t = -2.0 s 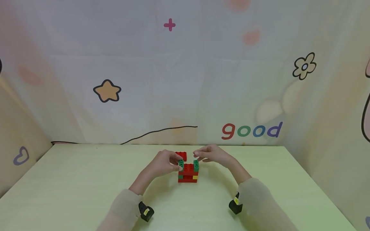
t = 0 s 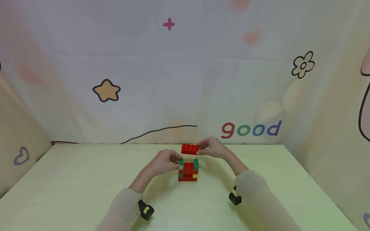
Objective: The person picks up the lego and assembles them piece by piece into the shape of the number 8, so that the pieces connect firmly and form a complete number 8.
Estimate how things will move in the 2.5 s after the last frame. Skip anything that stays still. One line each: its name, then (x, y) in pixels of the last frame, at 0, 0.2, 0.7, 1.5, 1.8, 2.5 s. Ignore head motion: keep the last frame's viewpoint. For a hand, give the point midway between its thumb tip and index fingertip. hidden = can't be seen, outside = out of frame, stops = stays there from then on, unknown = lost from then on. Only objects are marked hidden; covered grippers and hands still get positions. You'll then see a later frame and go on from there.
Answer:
red lego brick: (190, 149) (192, 148) (190, 154) (189, 159) stops
right hand: (197, 147) (199, 147) (198, 152) (197, 156) stops

